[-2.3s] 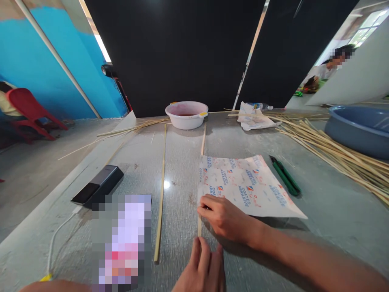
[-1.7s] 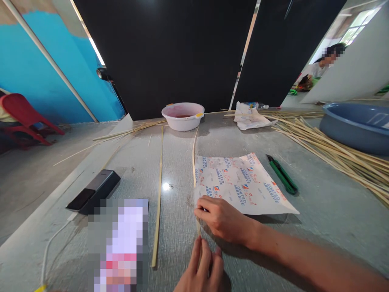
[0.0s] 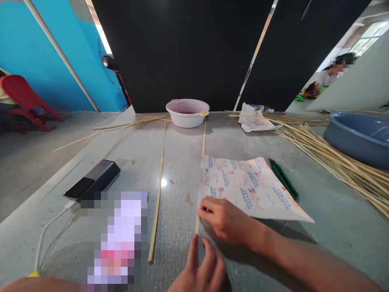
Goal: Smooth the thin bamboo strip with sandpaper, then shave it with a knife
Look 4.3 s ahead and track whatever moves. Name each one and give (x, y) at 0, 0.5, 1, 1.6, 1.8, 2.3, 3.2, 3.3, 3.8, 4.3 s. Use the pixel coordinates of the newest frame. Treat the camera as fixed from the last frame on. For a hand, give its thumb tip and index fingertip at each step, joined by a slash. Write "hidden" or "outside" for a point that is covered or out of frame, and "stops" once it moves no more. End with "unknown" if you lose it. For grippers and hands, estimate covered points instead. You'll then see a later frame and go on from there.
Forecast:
printed sandpaper sheet: (246, 187) (241, 177) (241, 181) (239, 177) (240, 189) (244, 188) (244, 187) (245, 173) (241, 181) (239, 187)
thin bamboo strip: (197, 223) (198, 217) (199, 221) (200, 218) (199, 231) (199, 230) (199, 229) (200, 213) (197, 213) (198, 234)
left hand: (223, 271)/(218, 252) (220, 267)/(217, 249) (216, 265)/(216, 249) (220, 267)/(218, 249) (221, 265)/(218, 249) (218, 265)/(218, 249) (223, 267)/(216, 249) (224, 269)/(216, 250) (226, 271)/(218, 250) (224, 266)/(219, 247)

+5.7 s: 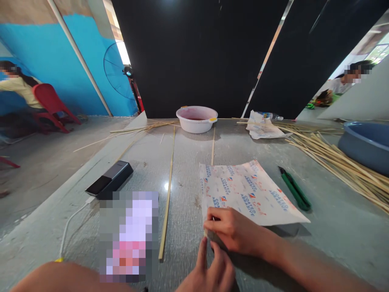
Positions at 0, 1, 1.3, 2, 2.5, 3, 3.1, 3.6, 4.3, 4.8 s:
printed sandpaper sheet: (246, 191) (256, 184) (260, 184) (261, 186) (252, 189) (262, 195) (249, 193) (256, 194) (252, 199) (248, 194)
thin bamboo strip: (205, 233) (208, 220) (210, 218) (210, 218) (208, 230) (207, 232) (207, 237) (206, 232) (206, 241) (206, 238)
left hand: (231, 274)/(223, 254) (229, 275)/(222, 256) (228, 277)/(223, 256) (231, 279)/(222, 256) (232, 279)/(222, 258) (232, 278)/(222, 257) (229, 277)/(221, 256) (230, 278)/(220, 257) (234, 281)/(223, 257) (236, 286)/(223, 257)
right hand: (215, 225)/(213, 234) (221, 205)/(217, 213) (223, 201)/(219, 209) (223, 202)/(219, 210) (221, 227)/(217, 234) (220, 226)/(218, 235) (218, 229)/(218, 238) (218, 227)/(219, 235) (215, 234)/(217, 243) (212, 236)/(219, 248)

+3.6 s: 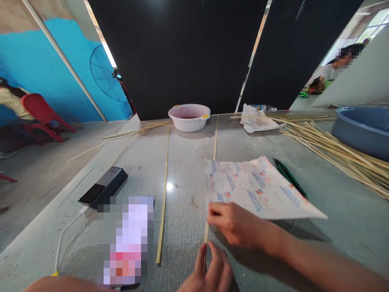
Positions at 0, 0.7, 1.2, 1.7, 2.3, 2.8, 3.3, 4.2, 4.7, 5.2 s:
printed sandpaper sheet: (254, 187) (251, 193) (246, 188) (247, 188) (254, 183) (254, 183) (254, 184) (253, 196) (252, 185) (244, 189)
thin bamboo strip: (207, 230) (207, 239) (207, 236) (208, 231) (210, 222) (209, 223) (210, 224) (209, 242) (209, 227) (208, 241)
left hand: (232, 274)/(222, 253) (236, 277)/(224, 253) (238, 282)/(225, 253) (238, 283)/(225, 255) (239, 284)/(225, 257) (230, 276)/(223, 255) (239, 283)/(225, 257) (240, 282)/(228, 257) (240, 280)/(232, 259) (241, 282)/(228, 259)
right hand: (218, 223)/(219, 232) (216, 231)/(218, 240) (212, 233)/(220, 245) (212, 224)/(217, 235) (217, 209)/(216, 219) (217, 210)/(216, 219) (217, 210)/(216, 220) (213, 228)/(220, 239) (216, 221)/(221, 232) (215, 232)/(222, 242)

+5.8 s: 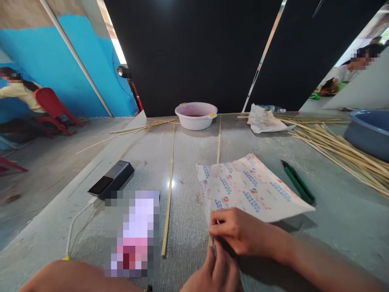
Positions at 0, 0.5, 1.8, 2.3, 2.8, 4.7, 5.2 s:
printed sandpaper sheet: (247, 187) (257, 196) (257, 177) (264, 184) (264, 185) (276, 186) (281, 186)
thin bamboo strip: (211, 239) (210, 242) (212, 207) (207, 197) (206, 193) (208, 207) (204, 204)
left hand: (245, 281)/(231, 259) (238, 277)/(235, 256) (240, 277)/(236, 257) (193, 258)/(198, 254) (188, 238)/(195, 243) (187, 259)/(178, 267) (163, 271)/(184, 246)
right hand: (219, 232)/(224, 242) (218, 230)/(223, 243) (223, 205)/(220, 215) (217, 195)/(214, 202) (216, 196)/(217, 206) (229, 185)/(222, 194) (236, 179)/(227, 187)

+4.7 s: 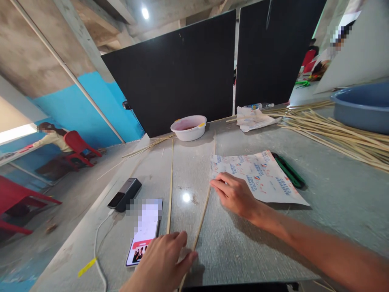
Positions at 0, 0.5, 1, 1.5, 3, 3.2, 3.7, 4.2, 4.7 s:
thin bamboo strip: (205, 206) (203, 205) (207, 208) (211, 212) (216, 202) (218, 206) (220, 208) (214, 207) (215, 205)
left hand: (189, 253)/(182, 260) (171, 266)/(189, 245) unknown
right hand: (217, 183)/(213, 192) (220, 177)/(215, 185) (220, 176)/(215, 183) (220, 177)/(215, 185) (219, 187)/(217, 191) (219, 187)/(218, 191) (219, 190)/(219, 191) (219, 191)/(222, 195) (219, 191)/(223, 196)

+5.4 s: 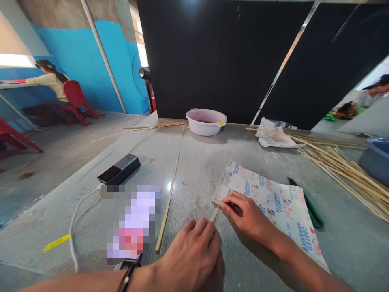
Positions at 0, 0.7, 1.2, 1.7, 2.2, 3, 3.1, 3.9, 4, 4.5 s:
printed sandpaper sheet: (271, 204) (270, 204) (271, 204) (267, 203) (268, 198) (275, 197) (274, 195) (270, 201) stops
thin bamboo strip: (215, 214) (210, 222) (210, 222) (215, 213) (218, 211) (222, 209) (221, 211) (218, 216) stops
left hand: (214, 252)/(213, 238) (145, 208)/(135, 186) (155, 209)/(150, 185) (215, 261)/(219, 239) (220, 260)/(220, 242) (221, 265)/(221, 246) (222, 267)/(220, 248) (223, 270)/(228, 246) (222, 270)/(224, 247) (209, 271)/(211, 252)
right hand: (222, 204)/(222, 210) (222, 204)/(222, 209) (222, 205)/(222, 210) (224, 205)/(222, 212) (228, 205)/(219, 212) (233, 191)/(228, 195) (231, 193)/(227, 198) (227, 202)/(222, 208) stops

